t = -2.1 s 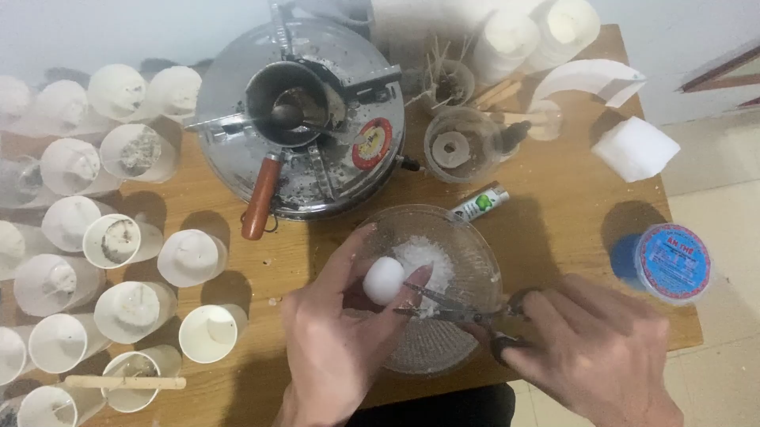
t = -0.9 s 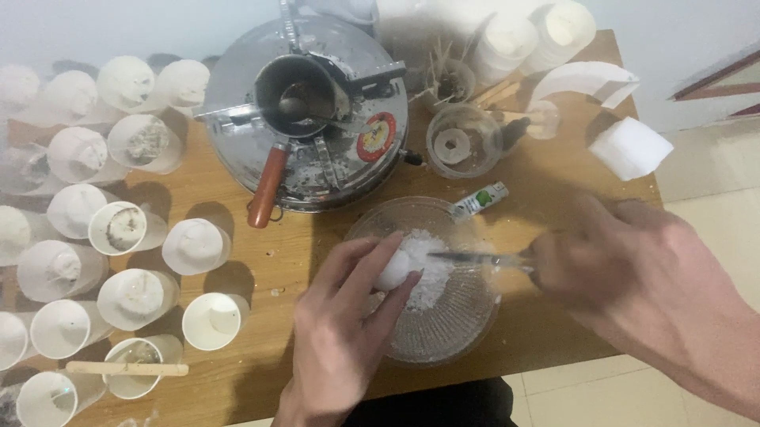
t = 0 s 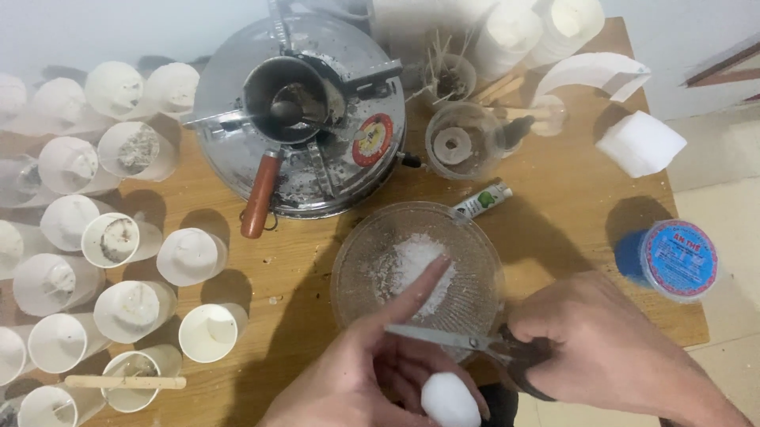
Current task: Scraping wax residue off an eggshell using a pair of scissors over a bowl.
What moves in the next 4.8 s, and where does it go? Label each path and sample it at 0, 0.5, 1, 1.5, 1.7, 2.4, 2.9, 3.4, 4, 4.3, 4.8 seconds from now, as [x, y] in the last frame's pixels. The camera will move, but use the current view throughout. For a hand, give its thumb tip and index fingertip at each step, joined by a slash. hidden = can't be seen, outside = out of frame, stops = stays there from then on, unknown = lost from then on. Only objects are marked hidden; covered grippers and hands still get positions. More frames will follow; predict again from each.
white egg-shaped piece: [450, 400] [447, 392] [445, 392] [408, 410] [405, 407] [408, 337] [398, 293] [404, 273] [425, 302] [427, 299] [411, 271]
metal scissors with black handles: [475, 342] [497, 302] [503, 288] [470, 332] [480, 318] [508, 272] [501, 279] [515, 282] [497, 307] [495, 302] [496, 289]
left hand: outside/[450, 270] [456, 422]/[440, 267] [455, 425]/[436, 260] outside/[446, 259] outside/[449, 251] [437, 372]/[414, 310] [416, 314]/[393, 270] [424, 298]/[398, 249] [428, 331]/[432, 264] [426, 329]/[424, 277] [429, 304]/[397, 250]
right hand: [531, 359]/[559, 353] [513, 331]/[561, 333] [511, 319]/[561, 329] [487, 347]/[545, 355] [488, 331]/[553, 343] [561, 261]/[580, 282] [605, 252]/[591, 289] [553, 277]/[583, 268] [492, 310]/[538, 286] [482, 310]/[543, 291] [480, 297]/[558, 307]

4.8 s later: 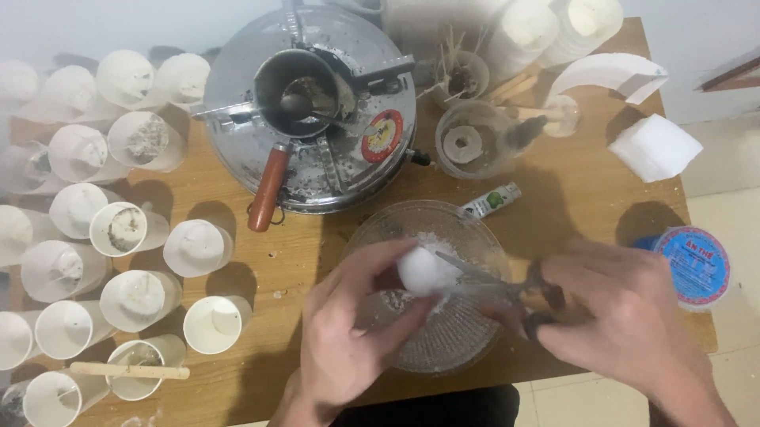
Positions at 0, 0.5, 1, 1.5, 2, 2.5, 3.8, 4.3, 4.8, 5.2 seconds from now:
white egg-shaped piece: [420, 270] [406, 259] [388, 259] [387, 278] [384, 285] [378, 283] [379, 283] [384, 280] [394, 282] [393, 279]
metal scissors with black handles: [506, 291] [483, 327] [482, 335] [480, 334] [484, 334] [504, 321] [481, 320] [473, 307] [448, 322] [442, 334]
left hand: [438, 304]/[407, 248] [403, 264]/[398, 238] [412, 258]/[402, 247] [436, 279]/[384, 267] [438, 266]/[380, 271] [434, 265]/[370, 273] [427, 269]/[392, 274] [425, 270]/[399, 272] [443, 265]/[411, 272] [442, 262]/[410, 274]
right hand: [489, 298]/[570, 311] [480, 356]/[550, 355] [473, 378]/[548, 361] [470, 378]/[539, 363] [462, 377]/[506, 370] [472, 359]/[474, 346] [461, 357]/[536, 360] [454, 339]/[528, 360] [434, 342]/[500, 365] [429, 355]/[503, 371]

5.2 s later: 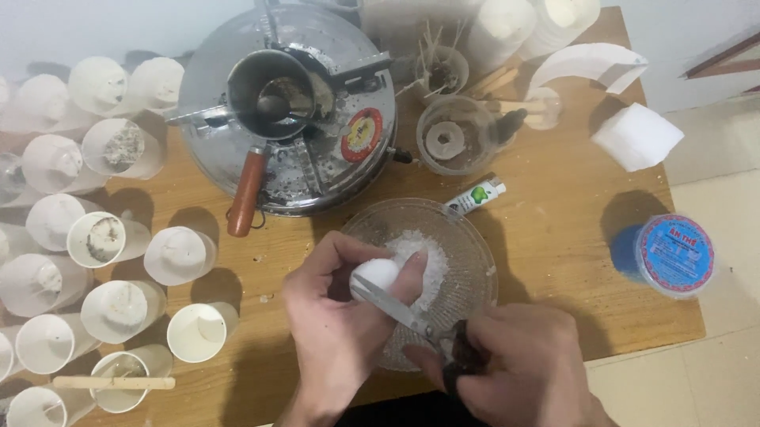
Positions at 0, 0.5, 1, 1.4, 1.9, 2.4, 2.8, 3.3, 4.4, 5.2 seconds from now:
white egg-shaped piece: [374, 278] [353, 281] [375, 306] [418, 339] [390, 320] [354, 312] [366, 322] [368, 310] [349, 357] [360, 353]
metal scissors with black handles: [427, 331] [503, 277] [502, 276] [506, 286] [524, 285] [511, 290] [500, 330] [487, 333] [470, 338] [471, 328]
left hand: [422, 259]/[390, 272] [404, 271]/[390, 266] [433, 300]/[411, 265] [410, 318]/[492, 277] [372, 319]/[451, 255] [343, 317]/[394, 240] [364, 314]/[443, 277] [371, 296]/[460, 272] [387, 385]/[409, 243] [390, 380]/[411, 244]
right hand: [415, 352]/[488, 366] [520, 266]/[563, 293] [552, 260]/[588, 305] [544, 289]/[595, 313] [567, 287]/[634, 331] [520, 295]/[617, 332] [563, 356]/[553, 416] [554, 359]/[491, 402] [457, 360]/[533, 373] [457, 353]/[530, 361]

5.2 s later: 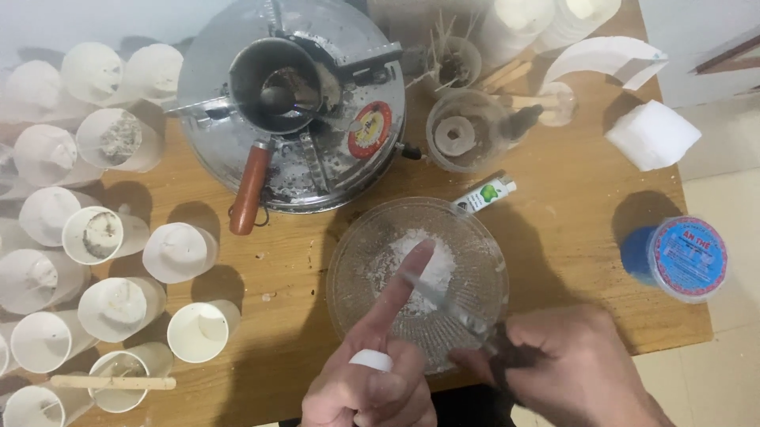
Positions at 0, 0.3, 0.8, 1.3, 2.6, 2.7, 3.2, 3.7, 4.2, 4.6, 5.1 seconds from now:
white egg-shaped piece: [370, 362] [374, 359] [370, 356] [370, 369] [435, 286] [442, 285] [529, 245] [487, 243] [478, 223] [442, 243] [420, 246]
metal scissors with black handles: [480, 331] [479, 333] [494, 313] [513, 293] [453, 298] [474, 292] [600, 234] [536, 235] [521, 201] stops
left hand: [403, 392]/[422, 247] [412, 382]/[431, 251] [409, 379]/[433, 260] [368, 332]/[413, 256] [446, 289]/[466, 267] [414, 277]/[456, 312] [420, 288]/[432, 239] [431, 308]/[435, 262] [485, 293]/[476, 208] [462, 266]/[450, 220] [431, 277]/[435, 218]
right hand: [464, 356]/[540, 367] [471, 360]/[536, 371] [471, 338]/[534, 359] [513, 302]/[570, 330] [433, 316]/[431, 263] [417, 315]/[434, 280] [516, 266]/[533, 239] [479, 264]/[494, 230] [471, 249]/[472, 210] [475, 243]/[471, 202] [504, 197]/[522, 189]

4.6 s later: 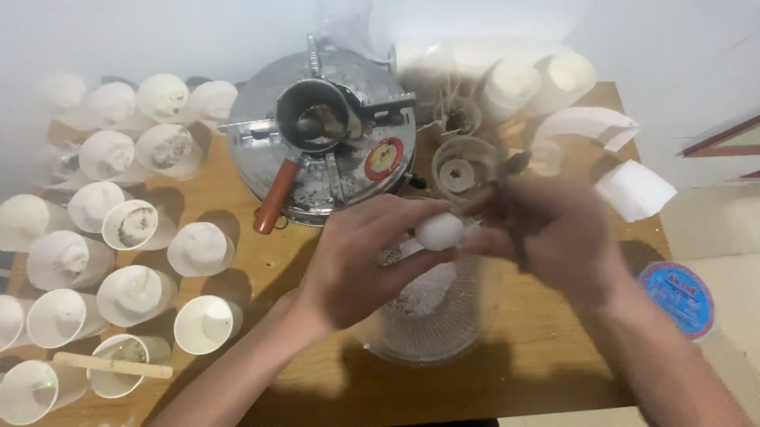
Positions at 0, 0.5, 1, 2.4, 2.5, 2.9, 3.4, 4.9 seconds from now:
white egg-shaped piece: [439, 231] [420, 237] [420, 247] [374, 204] [380, 211] [382, 215] [422, 240] [410, 239]
metal scissors with black handles: [511, 213] [509, 221] [495, 241] [436, 198] [438, 204] [448, 220] [474, 236] [487, 236]
left hand: [455, 256]/[446, 210] [429, 264]/[435, 215] [425, 279]/[424, 228] [388, 225]/[379, 184] [396, 229]/[387, 192] [389, 233]/[378, 193] [423, 261]/[420, 222] [424, 268]/[420, 227]
right hand: [469, 244]/[467, 212] [497, 218]/[512, 210] [492, 216]/[526, 225] [464, 186]/[492, 190] [473, 199]/[496, 194] [458, 215]/[494, 208] [486, 209]/[511, 229] [472, 234]/[530, 243]

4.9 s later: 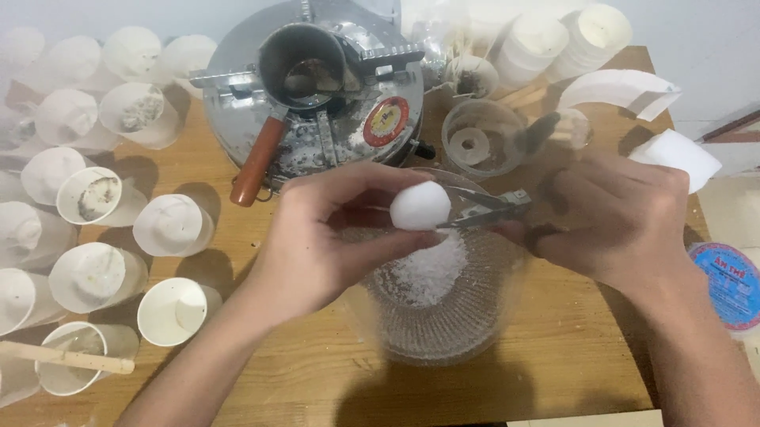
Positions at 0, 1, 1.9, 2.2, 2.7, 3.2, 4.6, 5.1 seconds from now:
white egg-shaped piece: [419, 206] [417, 219] [410, 228] [420, 232] [414, 233] [414, 230] [417, 231] [422, 237]
metal scissors with black handles: [511, 211] [510, 221] [496, 222] [496, 219] [497, 227] [485, 230] [488, 230] [487, 237]
left hand: [437, 244]/[431, 192] [431, 253]/[426, 208] [424, 255]/[429, 210] [432, 256]/[440, 207] [428, 256]/[438, 205] [430, 256]/[438, 211] [434, 261]/[436, 204] [438, 269]/[444, 210]
right hand: [492, 209]/[565, 219] [547, 207]/[574, 226] [553, 176]/[585, 227] [496, 197]/[567, 219] [530, 188]/[580, 228] [465, 232]/[572, 239] [462, 234]/[560, 230] [466, 237]/[544, 235]

